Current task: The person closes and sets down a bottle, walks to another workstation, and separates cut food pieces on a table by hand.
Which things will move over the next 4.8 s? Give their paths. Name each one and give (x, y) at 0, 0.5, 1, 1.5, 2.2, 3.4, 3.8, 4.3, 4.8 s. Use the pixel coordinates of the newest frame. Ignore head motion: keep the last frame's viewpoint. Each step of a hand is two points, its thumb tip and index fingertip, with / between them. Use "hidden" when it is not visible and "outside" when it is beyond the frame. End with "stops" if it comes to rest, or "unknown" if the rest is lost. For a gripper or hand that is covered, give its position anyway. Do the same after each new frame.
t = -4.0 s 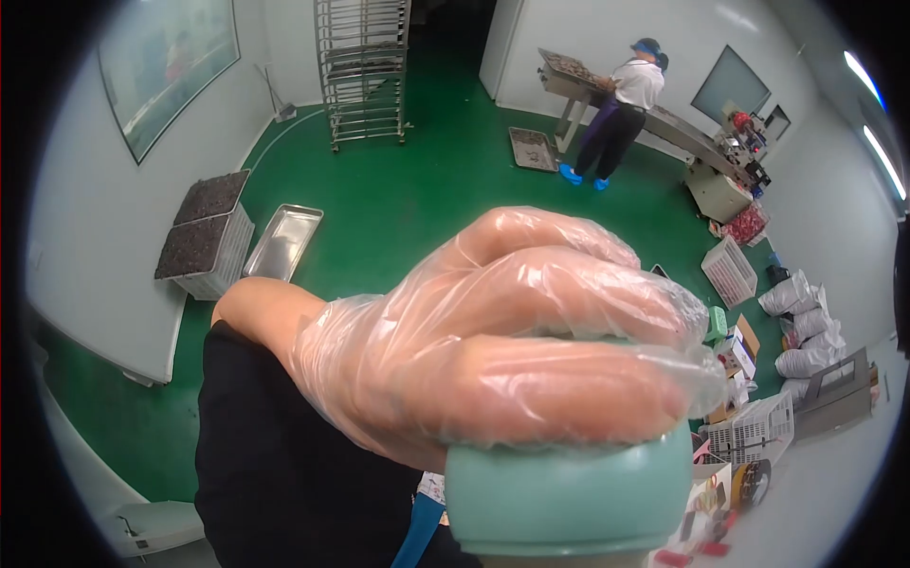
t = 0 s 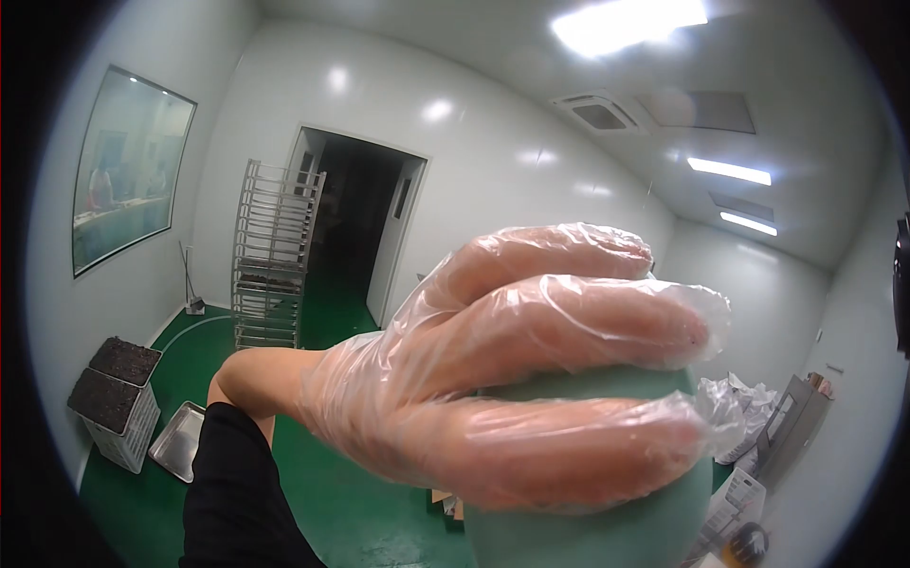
mint green bottle: (583, 483) (504, 502) (413, 547) outside outside outside outside outside outside
mint green bottle cap: hidden hidden (474, 556) outside outside outside outside outside outside
left hand: (630, 456)/(693, 417) (503, 460)/(509, 385) (404, 549)/(430, 509) outside/(452, 567) outside outside outside outside outside
right hand: outside/(504, 567) outside (452, 561)/(490, 530) outside outside outside outside outside outside

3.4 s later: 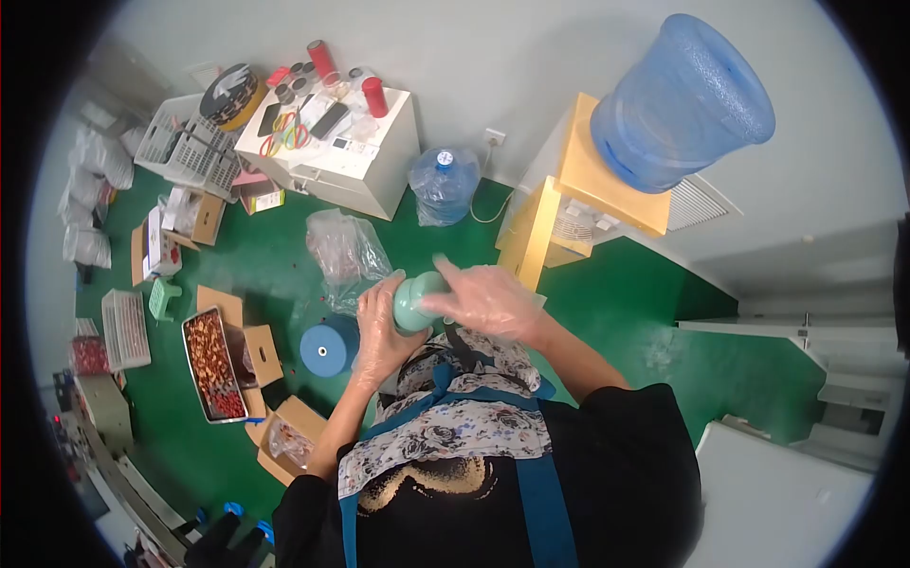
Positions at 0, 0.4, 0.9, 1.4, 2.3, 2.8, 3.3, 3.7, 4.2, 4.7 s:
mint green bottle: (412, 308) (364, 289) (363, 244) (392, 138) (393, 96) (388, 89) (390, 84) (390, 84) hidden hidden
mint green bottle cap: (429, 293) (361, 273) (347, 203) (385, 101) (389, 75) (387, 68) (388, 72) (388, 72) hidden hidden
yellow water dispenser door: (532, 234) (532, 247) (563, 227) (563, 227) (563, 227) (563, 227) (563, 227) (563, 227) (563, 227) hidden
left hand: (422, 328)/(404, 278) (363, 310)/(330, 261) (364, 245)/(345, 195) (381, 124)/(362, 86) (330, 181)/(316, 172) (331, 176)/(321, 167) (307, 109)/(309, 100) (490, 259)/(519, 280) (597, 476)/(612, 461) (683, 499)/(687, 491)
right hand: (431, 304)/(453, 276) (508, 275)/(524, 262) (351, 217)/(334, 181) (376, 101)/(379, 87) (392, 84)/(383, 64) (388, 79)/(390, 56) (434, 160)/(439, 152) (608, 389)/(592, 348) (657, 446)/(656, 428) (712, 480)/(710, 463)

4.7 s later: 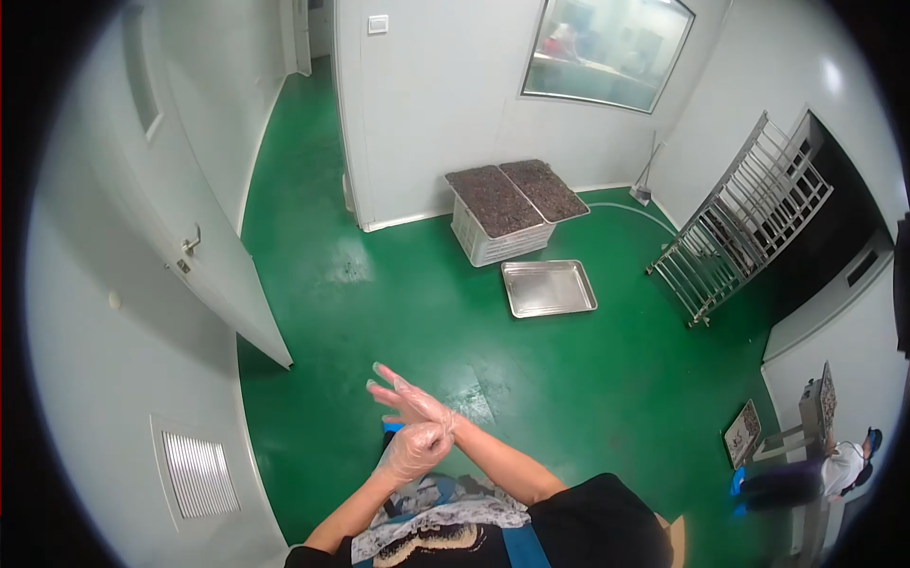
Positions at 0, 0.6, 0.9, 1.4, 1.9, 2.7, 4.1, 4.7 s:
left hand: (448, 437)/(435, 444) (382, 224)/(373, 234) (335, 154)/(332, 158) (269, 134)/(269, 138) (283, 115)/(283, 118) (256, 114)/(256, 115) (359, 3)/(362, 1) (396, 4)/(398, 2)
right hand: (397, 383)/(380, 373) (385, 182)/(373, 192) (327, 131)/(315, 144) (329, 182)/(334, 186) (322, 173)/(327, 176) (311, 107)/(313, 109) (368, 66)/(368, 69) (409, 50)/(411, 52)

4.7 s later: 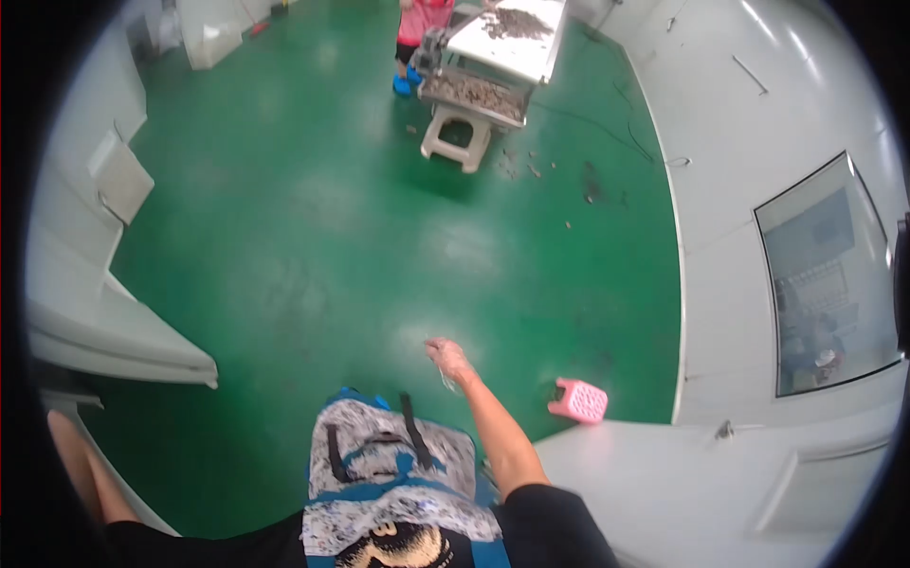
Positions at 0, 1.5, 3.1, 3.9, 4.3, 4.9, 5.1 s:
left hand: (72, 309)/(59, 238) outside (311, 15)/(309, 15) outside outside (461, 2)/(462, 3) (464, 9)/(465, 10)
right hand: (428, 352)/(428, 346) (383, 63)/(384, 67) (359, 26)/(360, 29) outside (453, 4)/(452, 6) (474, 16)/(476, 18) (473, 26)/(475, 29)

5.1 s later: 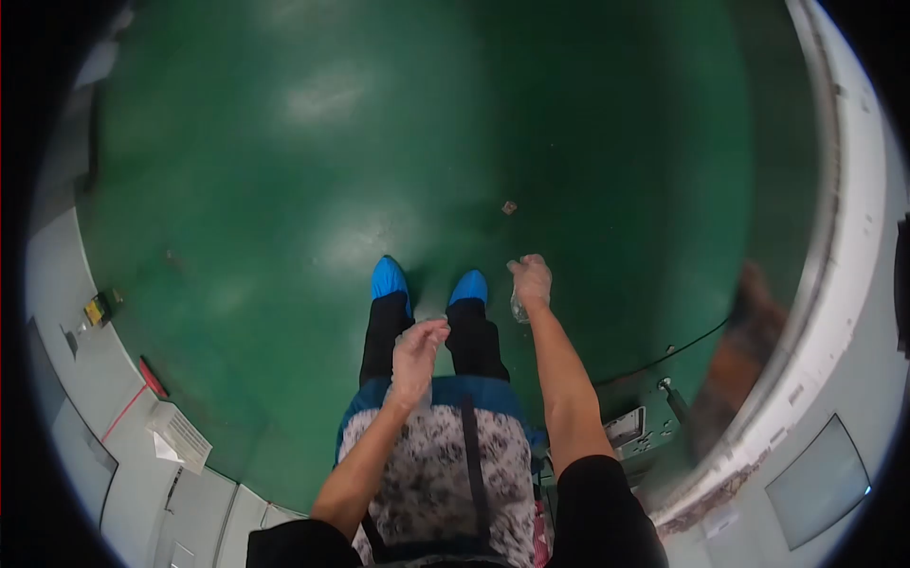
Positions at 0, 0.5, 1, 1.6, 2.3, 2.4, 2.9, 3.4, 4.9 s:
small brown square food piece: (509, 207) (501, 207) hidden hidden (788, 421) stops
left hand: (438, 337)/(443, 327) (455, 294)/(461, 283) (430, 343)/(434, 337) (357, 359)/(365, 348) (679, 463)/(676, 435) (724, 437)/(718, 412) unknown
right hand: (512, 264)/(524, 260) (501, 203)/(510, 208) (479, 279)/(475, 287) (665, 553)/(646, 545) (819, 480)/(803, 486) (819, 470)/(802, 474) (807, 421)/(789, 438) unknown

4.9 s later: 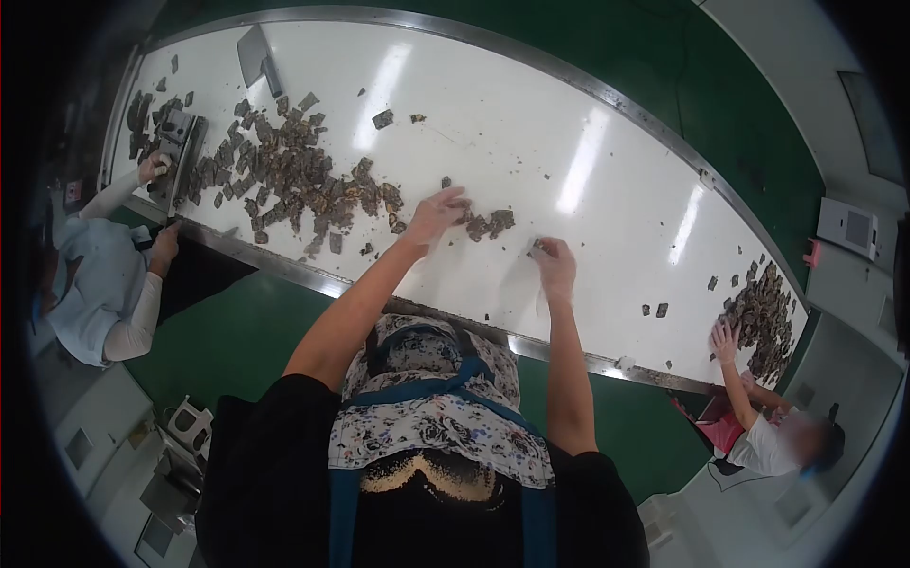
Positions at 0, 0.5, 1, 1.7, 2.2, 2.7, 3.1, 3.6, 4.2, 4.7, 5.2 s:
small brown square food piece: hidden hidden hidden (486, 239) (469, 248) (466, 240) (502, 184) stops
small brown square food piece: hidden (471, 193) (471, 193) (471, 193) (471, 193) (471, 193) (471, 193) (455, 187) (527, 209) stops
small brown square food piece: hidden hidden hidden hidden hidden hidden hidden (475, 196) (559, 211) stops
small brown square food piece: (502, 219) (500, 224) (544, 224) (536, 251) stops
left hand: (464, 212)/(465, 189) (473, 245)/(482, 220) (474, 236)/(476, 217) (486, 249)/(488, 226) (469, 257)/(469, 242) (464, 250)/(456, 241) (455, 219)/(455, 210) (465, 203)/(458, 179) (368, 205)/(364, 178) (368, 232)/(362, 210) (354, 231)/(367, 207)
right hand: (535, 251)/(545, 239) (503, 231)/(506, 211) (544, 230)/(548, 220) (487, 253)/(489, 242) (477, 258)/(473, 250) (490, 242)/(486, 236) (544, 225)/(551, 218) (486, 201)/(493, 192) (531, 252)/(531, 241) (410, 215)/(414, 197) (403, 221)/(408, 199)

